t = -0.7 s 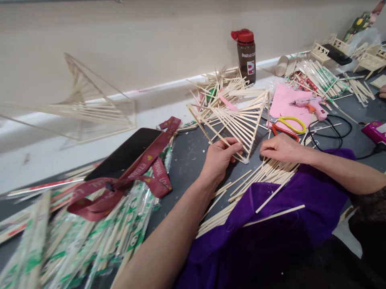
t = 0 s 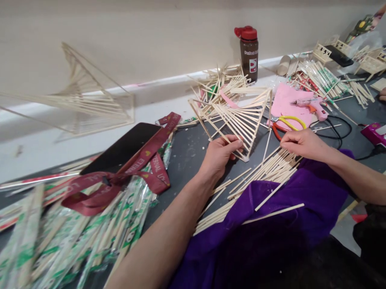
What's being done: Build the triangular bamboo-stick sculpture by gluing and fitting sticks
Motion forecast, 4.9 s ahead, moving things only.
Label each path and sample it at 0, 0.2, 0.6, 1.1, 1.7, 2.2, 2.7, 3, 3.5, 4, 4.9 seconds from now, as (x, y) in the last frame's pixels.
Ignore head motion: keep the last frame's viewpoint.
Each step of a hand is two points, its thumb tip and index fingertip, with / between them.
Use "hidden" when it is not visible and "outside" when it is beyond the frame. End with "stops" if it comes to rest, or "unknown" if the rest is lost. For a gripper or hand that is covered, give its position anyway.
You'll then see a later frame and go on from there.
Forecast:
pink hot glue gun: (312, 105) (312, 105) (314, 105) (336, 79) (284, 138) (276, 151) (274, 152) (275, 154) (273, 154) (270, 155) (269, 156)
right hand: (283, 145)/(284, 149) (280, 147)/(279, 152) (320, 111)/(318, 110) (329, 97)/(328, 95) (295, 153)/(288, 145) (289, 161)/(284, 158) (287, 161)/(281, 152) (288, 163)/(280, 156) (287, 163)/(279, 150) (287, 163)/(279, 154) (286, 165)/(275, 150)

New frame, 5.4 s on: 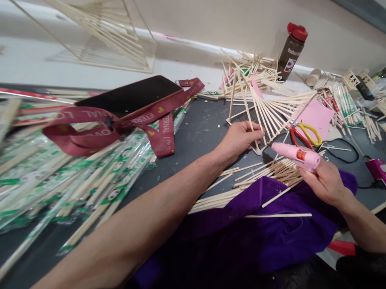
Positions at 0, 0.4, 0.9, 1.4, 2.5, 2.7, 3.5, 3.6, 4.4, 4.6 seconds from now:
pink hot glue gun: (300, 157) (299, 157) (306, 155) (338, 123) (331, 127) stops
right hand: (300, 171)/(294, 156) (300, 171)/(295, 156) (306, 170)/(301, 164) (340, 126)/(336, 129) (275, 151)/(268, 149) (269, 148)/(265, 150) (264, 149)/(265, 153) stops

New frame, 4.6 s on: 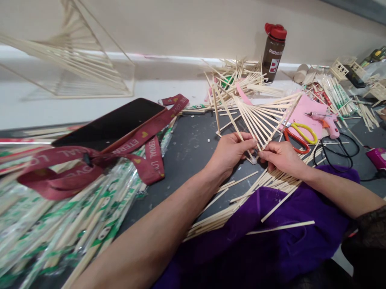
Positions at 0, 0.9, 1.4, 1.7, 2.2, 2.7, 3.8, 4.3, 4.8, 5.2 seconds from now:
triangular bamboo-stick sculpture: (256, 120) (254, 121) (250, 123) (249, 121) (247, 120) (247, 121) (222, 124) (220, 126) (222, 124) (226, 124)
left hand: (260, 142)/(258, 144) (260, 143)/(256, 144) (260, 143)/(255, 143) (261, 143)/(255, 143) (260, 143)/(255, 143) (261, 143)/(254, 143) (218, 130)/(214, 126) (212, 131)/(211, 126) (207, 126)/(203, 123) (217, 131)/(213, 129)
right hand: (259, 155)/(262, 162) (259, 155)/(262, 163) (257, 155)/(261, 163) (258, 158)/(260, 161) (260, 155)/(262, 161) (261, 158)/(259, 161) (283, 155)/(306, 166) unknown

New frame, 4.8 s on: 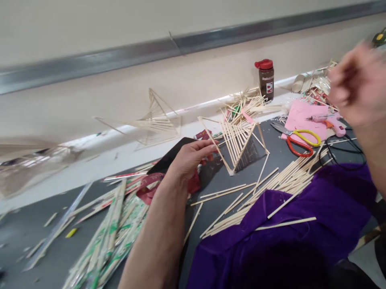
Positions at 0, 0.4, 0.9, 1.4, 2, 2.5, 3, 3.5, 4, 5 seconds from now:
triangular bamboo-stick sculpture: (235, 142) (236, 142) (240, 140) (235, 142) (241, 138) (241, 138) (242, 136) (242, 136) (243, 136) (249, 129)
left hand: (220, 147)/(219, 145) (228, 150)/(226, 148) (232, 153)/(231, 152) (229, 154)/(227, 153) (229, 165)/(226, 173) (242, 188)/(244, 184) (243, 203)/(248, 204) (234, 174)/(234, 167) (239, 172)/(239, 167) (245, 167)/(244, 162)

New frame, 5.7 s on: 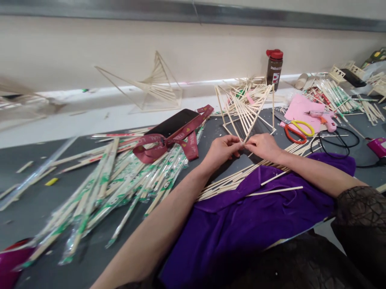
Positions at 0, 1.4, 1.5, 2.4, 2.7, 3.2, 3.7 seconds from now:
left hand: (246, 144)/(243, 144) (240, 144)/(239, 142) (240, 144)/(238, 142) (240, 143)/(238, 141) (238, 145)/(239, 141) (238, 147)/(239, 144) (237, 150)/(239, 145)
right hand: (246, 145)/(247, 148) (261, 131)/(264, 141) (278, 110)/(280, 125) (279, 110)/(280, 118) (254, 148)/(255, 150) (250, 144)/(253, 147) (250, 143)/(253, 146)

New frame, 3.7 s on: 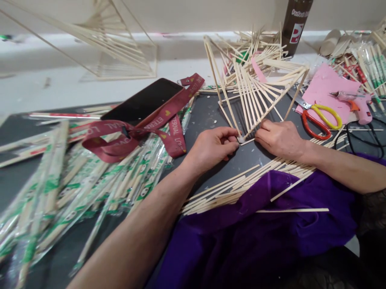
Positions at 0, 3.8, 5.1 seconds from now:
triangular bamboo-stick sculpture: (252, 93) (247, 102) (250, 103)
right hand: (257, 136)/(261, 138) (296, 63)/(294, 67) unknown

